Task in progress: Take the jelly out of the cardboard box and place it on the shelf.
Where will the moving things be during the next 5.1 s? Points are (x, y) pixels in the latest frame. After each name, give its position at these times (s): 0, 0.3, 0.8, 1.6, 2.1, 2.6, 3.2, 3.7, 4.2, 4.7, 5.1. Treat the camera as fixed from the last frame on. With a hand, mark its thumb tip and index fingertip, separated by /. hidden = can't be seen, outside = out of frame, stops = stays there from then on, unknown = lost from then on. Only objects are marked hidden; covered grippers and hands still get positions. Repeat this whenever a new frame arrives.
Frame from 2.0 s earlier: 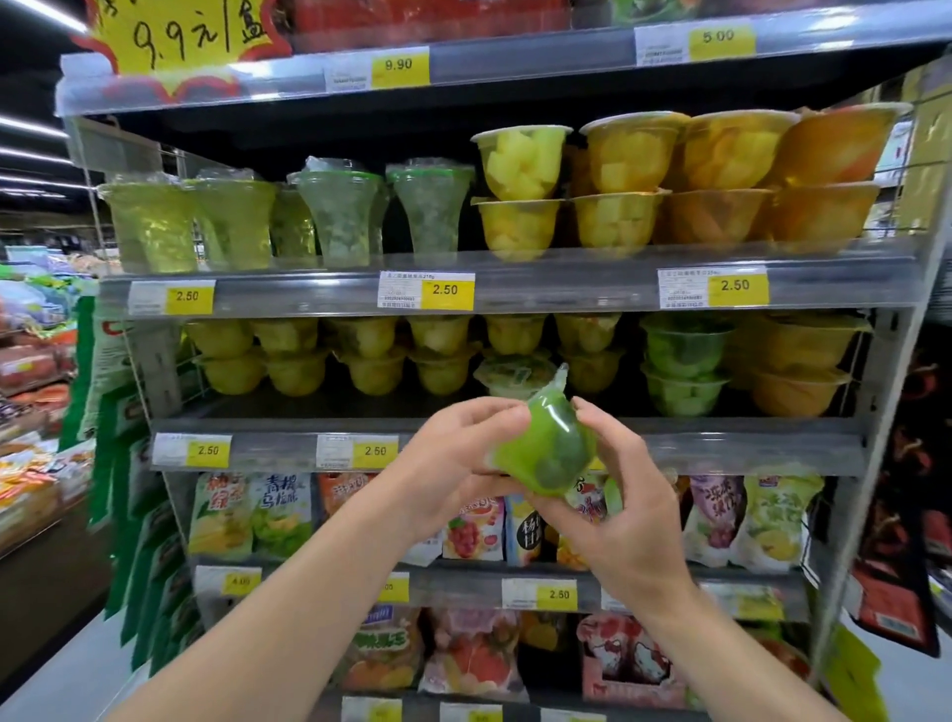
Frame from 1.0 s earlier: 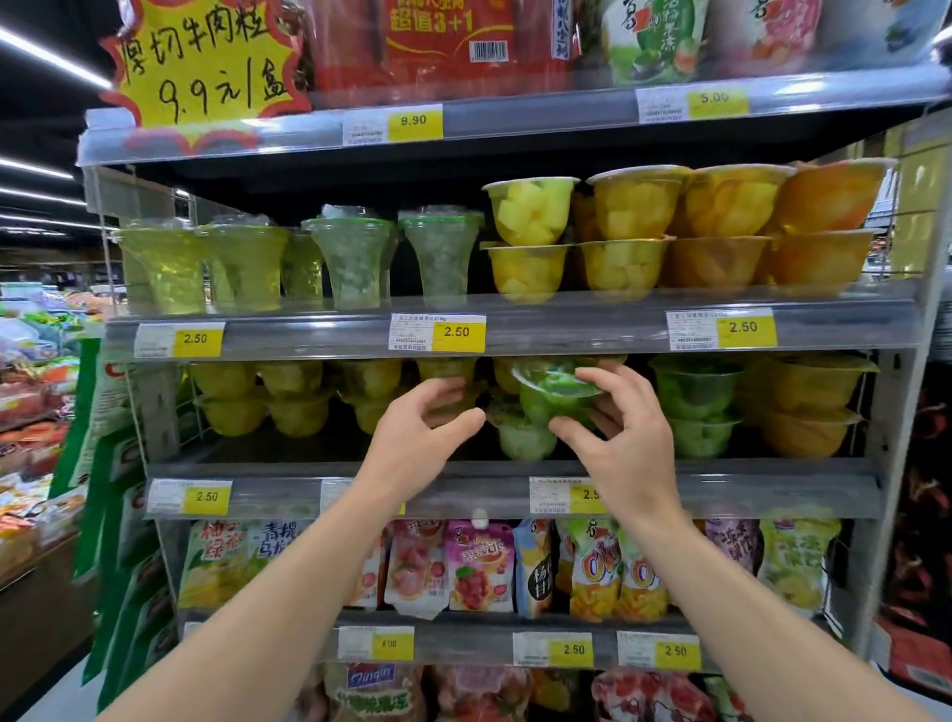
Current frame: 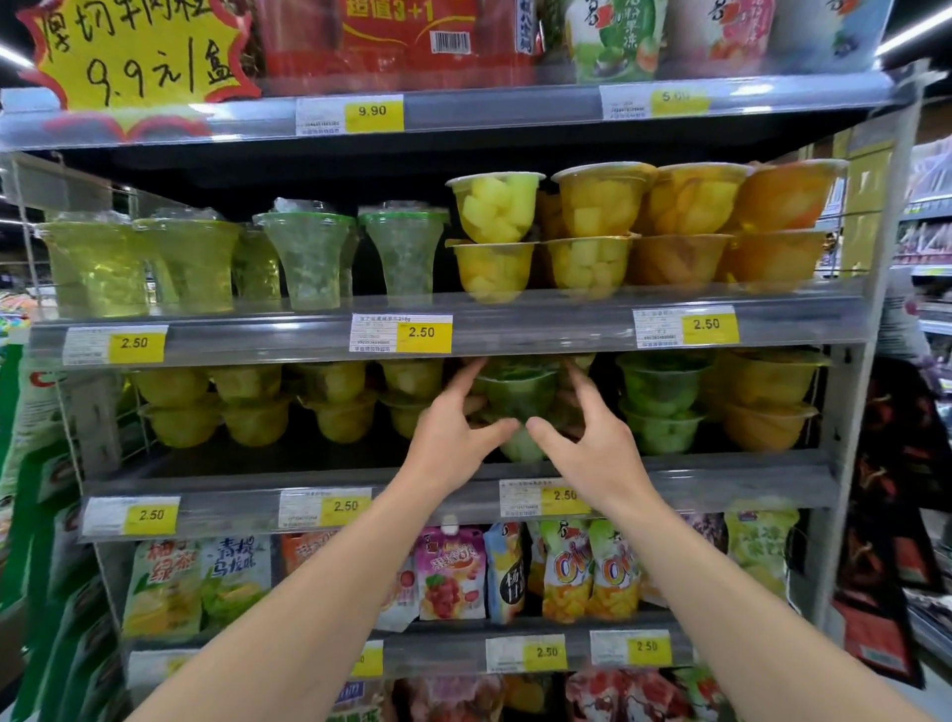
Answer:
green jelly cup: (521, 442) (565, 437) stops
green jelly cup: (519, 390) (563, 384) stops
left hand: (516, 423)/(489, 354) (557, 408)/(526, 348) (564, 424)/(524, 355) (555, 424)/(528, 379) (536, 417)/(518, 374) (480, 656)/(471, 584) outside outside outside outside outside
right hand: (530, 417)/(564, 358) (576, 429)/(606, 368) (584, 468)/(592, 411) (592, 462)/(599, 404) (576, 455)/(596, 380) (551, 711)/(557, 615) outside outside outside outside outside

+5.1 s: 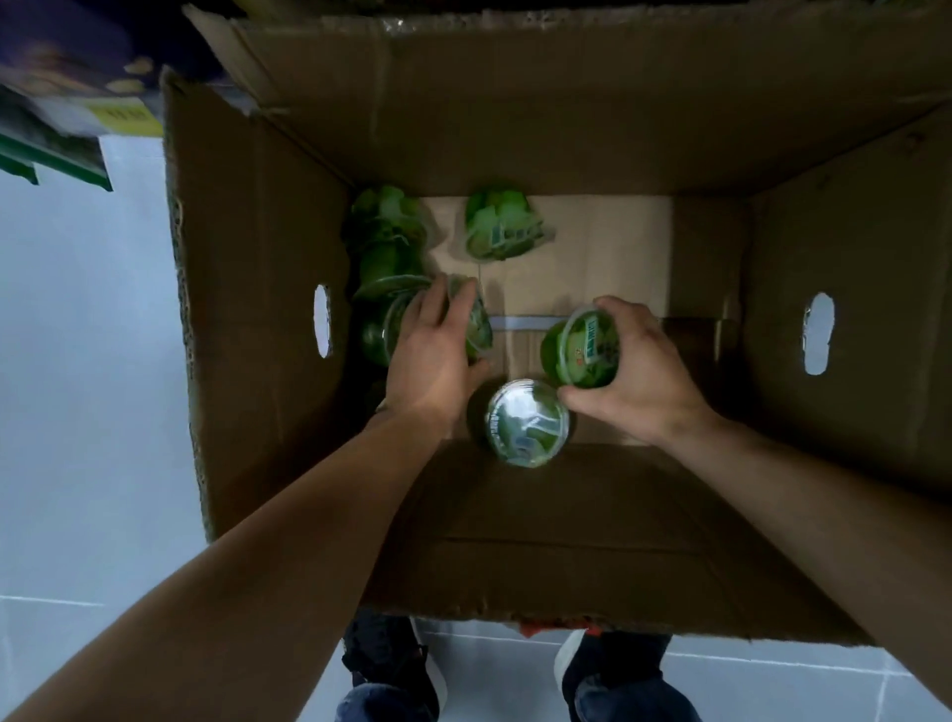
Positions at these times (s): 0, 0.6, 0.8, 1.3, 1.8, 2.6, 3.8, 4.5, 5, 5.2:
green jelly cup: (580, 350) (643, 404) hidden hidden hidden hidden hidden hidden hidden hidden
green jelly cup: (467, 320) (458, 345) (213, 496) hidden hidden hidden hidden hidden hidden hidden
left hand: (486, 358)/(467, 279) (485, 399)/(422, 290) outside/(120, 270) unknown
right hand: (559, 393)/(595, 298) (603, 457)/(672, 306) outside unknown

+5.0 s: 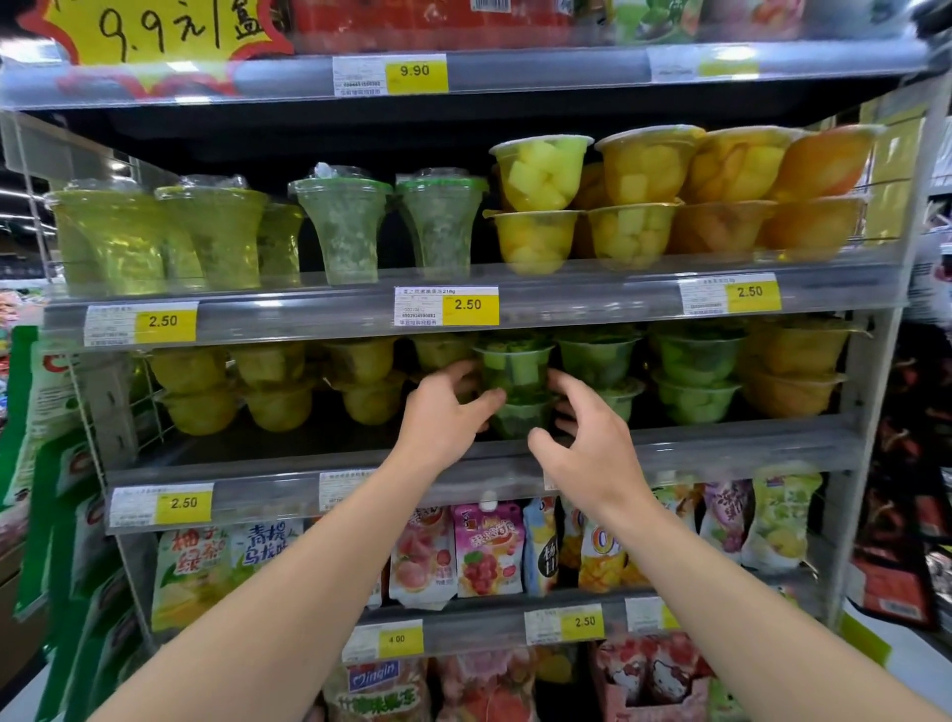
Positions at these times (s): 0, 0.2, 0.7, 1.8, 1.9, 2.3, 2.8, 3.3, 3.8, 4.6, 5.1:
left hand: (502, 390)/(478, 361) (493, 389)/(468, 362) (498, 381)/(471, 360) outside/(434, 699) outside outside outside outside outside outside outside
right hand: (533, 426)/(547, 367) (526, 425)/(538, 368) (525, 425)/(541, 362) outside outside outside outside outside outside outside outside

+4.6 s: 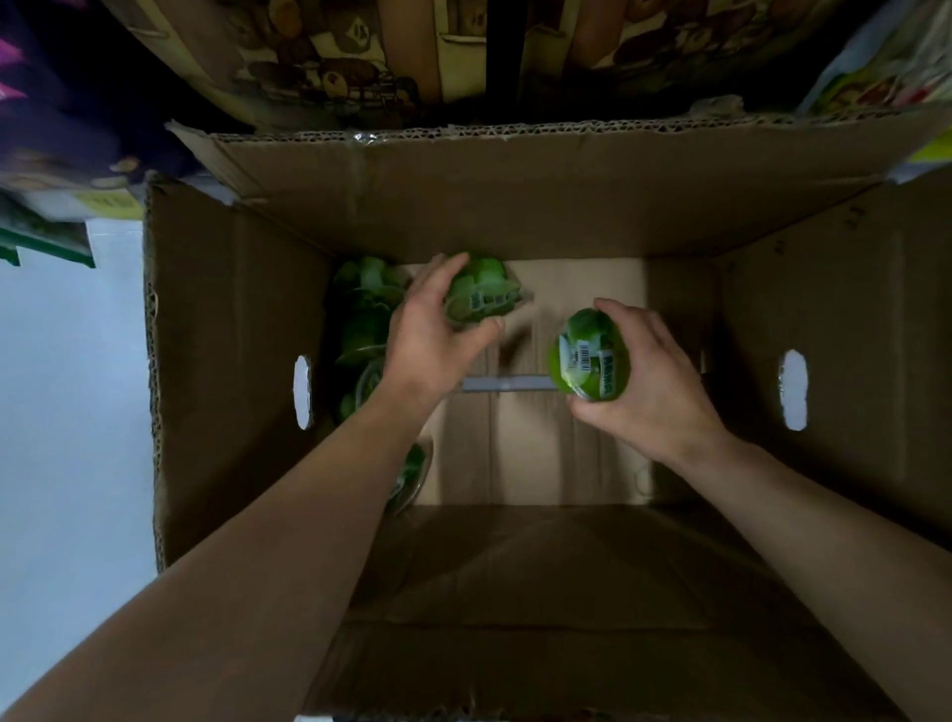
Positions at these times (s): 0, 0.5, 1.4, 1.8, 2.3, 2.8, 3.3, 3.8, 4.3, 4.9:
green jelly cup: (589, 356) (609, 380) hidden hidden hidden hidden hidden hidden hidden hidden
green jelly cup: (480, 290) (508, 366) hidden hidden hidden hidden hidden hidden hidden hidden
left hand: (497, 321)/(460, 256) (489, 337)/(465, 281) unknown
right hand: (565, 400)/(594, 296) (579, 421)/(614, 315) unknown

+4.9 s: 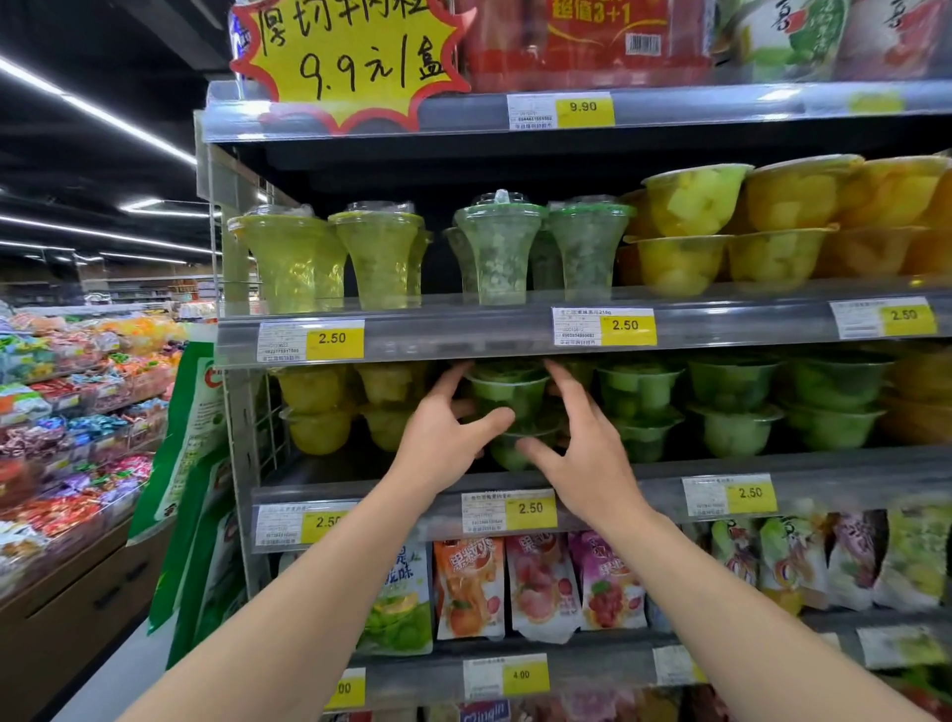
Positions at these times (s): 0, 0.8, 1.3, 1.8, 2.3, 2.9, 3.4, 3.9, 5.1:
left hand: (512, 411)/(477, 358) (518, 406)/(481, 365) (490, 562)/(472, 515) outside outside outside outside outside outside
right hand: (516, 435)/(547, 358) (532, 439)/(582, 358) (554, 630)/(588, 537) outside outside outside outside outside outside

